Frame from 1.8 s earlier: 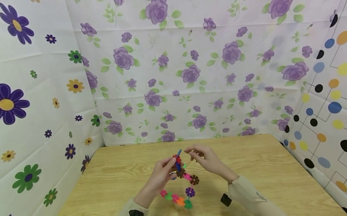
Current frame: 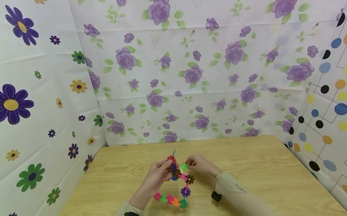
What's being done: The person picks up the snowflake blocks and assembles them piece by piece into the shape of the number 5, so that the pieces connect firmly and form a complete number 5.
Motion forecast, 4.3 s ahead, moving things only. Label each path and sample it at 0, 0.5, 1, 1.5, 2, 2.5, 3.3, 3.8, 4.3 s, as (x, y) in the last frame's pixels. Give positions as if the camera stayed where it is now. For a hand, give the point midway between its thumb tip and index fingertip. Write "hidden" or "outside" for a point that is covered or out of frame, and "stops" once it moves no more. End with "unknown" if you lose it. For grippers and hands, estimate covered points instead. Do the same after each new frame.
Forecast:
multicolored chain of snowflake blocks: (180, 175) (181, 178) (181, 179) (182, 180) (182, 179) (182, 179) (182, 182) (182, 183) (184, 184)
light green snowflake block: (184, 167) (184, 167) (187, 167) (190, 164) (188, 160) (187, 158) stops
left hand: (173, 159) (173, 160) (173, 159) (174, 160) (175, 160) (174, 158) (175, 160) (177, 163) (179, 167)
right hand: (185, 164) (182, 165) (184, 166) (187, 160) (185, 155) (184, 153) (183, 149) stops

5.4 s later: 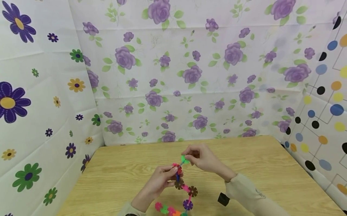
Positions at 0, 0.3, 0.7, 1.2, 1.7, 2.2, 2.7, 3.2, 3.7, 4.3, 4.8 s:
multicolored chain of snowflake blocks: (183, 186) (182, 186) (183, 186) (189, 187) (186, 183) (181, 183) (168, 183) (158, 186) (163, 189) (169, 189) (175, 188)
light green snowflake block: (185, 160) (184, 159) (184, 159) (183, 159) (177, 157) (173, 156) (161, 157) (154, 162) (159, 163) (166, 163) (171, 161)
red snowflake block: hidden hidden hidden hidden hidden hidden (166, 177) (166, 177) (166, 177) (185, 176) (191, 176)
dark blue snowflake block: hidden hidden hidden hidden (173, 177) (173, 177) (173, 177) (173, 177) (181, 178) (193, 179) (199, 179)
pink snowflake block: (175, 165) (175, 165) (175, 165) (175, 165) (175, 165) (175, 165) (175, 165) (175, 165) (174, 166) (193, 166) hidden
left hand: (179, 167) (179, 167) (179, 168) (182, 161) (177, 158) (171, 154) (158, 156) (151, 160) (156, 162) (163, 161) (167, 160)
right hand: (181, 155) (181, 155) (180, 154) (178, 155) (178, 150) (182, 156) (181, 165) (175, 171) (166, 179) (184, 179) (189, 175)

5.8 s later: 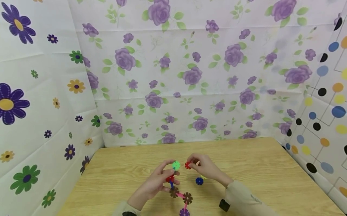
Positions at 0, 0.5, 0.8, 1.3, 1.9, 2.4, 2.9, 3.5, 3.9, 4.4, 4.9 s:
multicolored chain of snowflake blocks: (177, 193) (179, 194) (180, 195) (185, 192) (187, 191) (189, 196) (187, 197) (181, 193) stops
red snowflake block: (188, 165) (185, 165) (185, 164) (186, 161) (187, 159) (187, 163) (185, 163) (177, 161) stops
dark blue snowflake block: (199, 181) (199, 181) (199, 181) (199, 181) (199, 181) (199, 181) (199, 181) (199, 181) (199, 180) (198, 180) (196, 174)
left hand: (174, 163) (175, 164) (177, 164) (178, 161) (180, 159) (183, 161) (182, 161) (176, 159) (175, 158) (175, 160) (177, 161)
right hand: (185, 163) (181, 162) (182, 163) (184, 160) (185, 158) (184, 162) (182, 162) (189, 164) (197, 178) (196, 178) (193, 170)

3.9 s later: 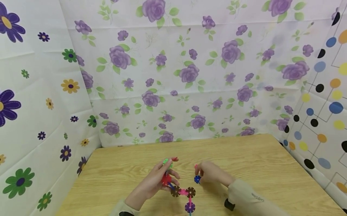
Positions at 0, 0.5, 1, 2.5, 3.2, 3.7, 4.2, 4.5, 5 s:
multicolored chain of snowflake blocks: (179, 191) (180, 193) (181, 193) (182, 195) (184, 195) (186, 195) (186, 196) (186, 196) (185, 199)
light green snowflake block: (168, 163) (168, 164) (169, 165) (172, 166) (174, 166) (176, 165) (176, 166) (177, 166) (179, 172)
red snowflake block: (175, 159) (175, 161) (176, 161) (178, 162) (182, 162) (183, 162) (183, 163) (183, 163) (184, 166)
dark blue snowflake block: (197, 179) (196, 178) (194, 172) (195, 158) (193, 154) (192, 157) (191, 159) (190, 160) (191, 164)
left hand: (172, 158) (173, 159) (175, 161) (175, 161) (178, 161) (180, 161) stops
right hand: (195, 176) (194, 177) (191, 169) (192, 154) (190, 151) (189, 153) (188, 155) (187, 157) (188, 162)

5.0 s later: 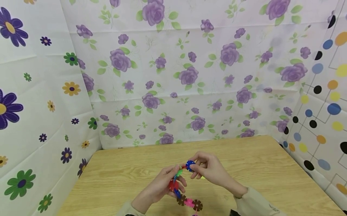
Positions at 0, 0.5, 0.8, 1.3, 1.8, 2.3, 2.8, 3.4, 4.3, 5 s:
light green snowflake block: (178, 173) (180, 173) (180, 172) (181, 173) (178, 170) (176, 169) (174, 169) (171, 168) (168, 165) (168, 166)
red snowflake block: (184, 167) (184, 167) (185, 166) (185, 167) (186, 167) (184, 165) (182, 165) (178, 164) (175, 161) (175, 162)
dark blue snowflake block: (190, 166) (190, 165) (191, 165) (192, 165) (191, 164) (189, 162) (187, 162) (184, 161) (181, 158) (181, 160)
left hand: (182, 163) (183, 162) (183, 162) (184, 163) (185, 163) (184, 162) (181, 162) (178, 161) (174, 159) (174, 160)
right hand: (187, 163) (187, 163) (188, 163) (188, 163) (188, 159) (188, 157) (190, 157) (193, 166) (200, 173) (200, 174)

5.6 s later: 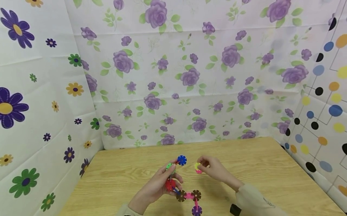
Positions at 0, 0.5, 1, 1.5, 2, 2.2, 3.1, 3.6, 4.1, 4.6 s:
yellow snowflake block: (197, 166) (192, 158) (192, 157) (193, 159) (194, 160) (195, 160) (192, 161) (192, 163) stops
right hand: (194, 164) (189, 157) (190, 157) (189, 158) (191, 160) (191, 159) (189, 161) (189, 164) stops

